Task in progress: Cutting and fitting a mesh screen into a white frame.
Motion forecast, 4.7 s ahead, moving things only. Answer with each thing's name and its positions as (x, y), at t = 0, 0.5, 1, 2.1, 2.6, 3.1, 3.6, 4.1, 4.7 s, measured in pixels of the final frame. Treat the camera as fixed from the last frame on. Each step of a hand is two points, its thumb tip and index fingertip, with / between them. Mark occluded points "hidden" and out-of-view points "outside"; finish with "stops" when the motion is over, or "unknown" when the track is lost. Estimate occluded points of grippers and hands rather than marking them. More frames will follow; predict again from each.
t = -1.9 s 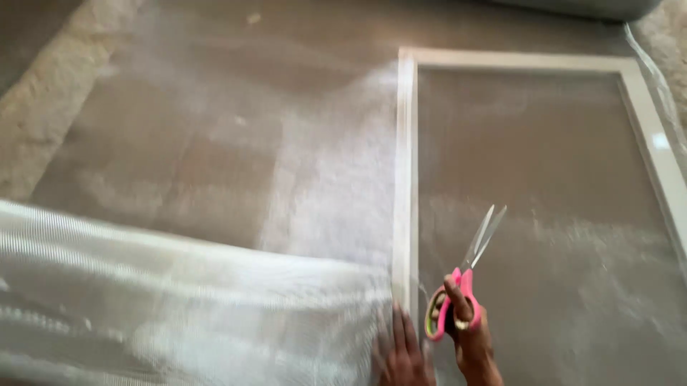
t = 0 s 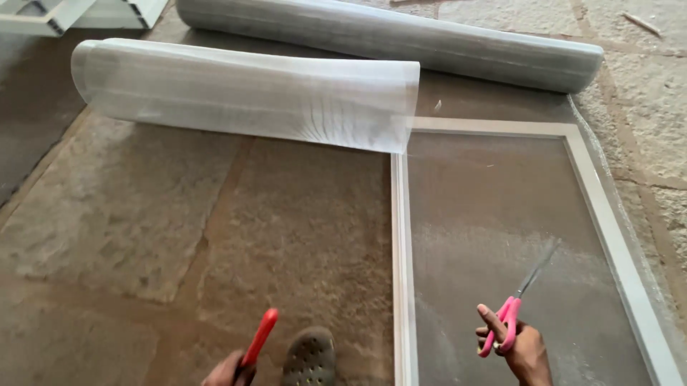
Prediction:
pink-handled scissors: (514, 303) (491, 265) (379, 175) (397, 177) (397, 177) (393, 172) (390, 176) stops
red-handled tool: hidden (318, 209) hidden (353, 160) stops
curled sheet of mesh: (249, 94) (249, 94) (200, 55) (227, 106) (240, 93) (265, 99) (266, 98) (265, 100) (259, 101)
right hand: (479, 310)/(485, 332) (476, 282)/(483, 294) (385, 178)/(385, 205) (395, 179)/(407, 200) (394, 181)/(403, 203) (383, 176)/(397, 196) (380, 185)/(396, 199) (379, 173)/(393, 194) (375, 183)/(389, 196)

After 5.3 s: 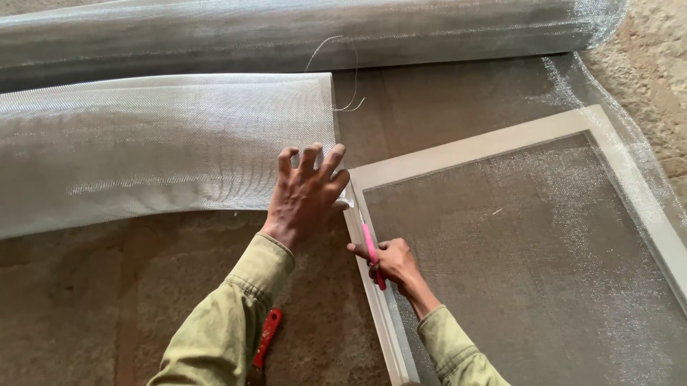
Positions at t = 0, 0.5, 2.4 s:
red-handled tool: (265, 340) (265, 340) outside
curled sheet of mesh: (170, 147) (161, 158) outside
left hand: (344, 211)/(333, 178) (340, 213)/(333, 171) outside

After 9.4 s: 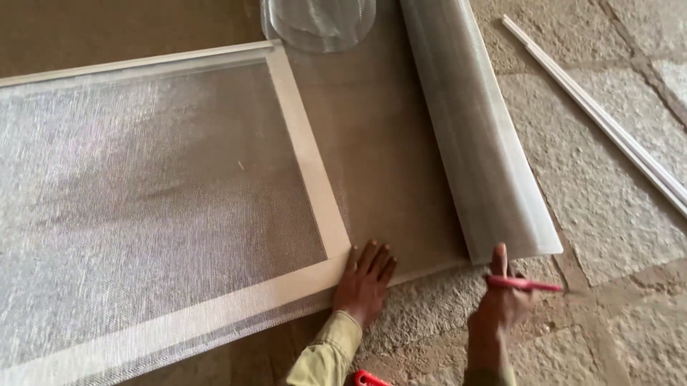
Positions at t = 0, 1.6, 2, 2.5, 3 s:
pink-handled scissors: (526, 285) hidden (426, 285) (427, 275) (381, 364)
left hand: (385, 285)/(396, 255) (372, 280)/(387, 259) (381, 275)/(392, 254) (341, 310)/(344, 270) (331, 294)/(326, 262)

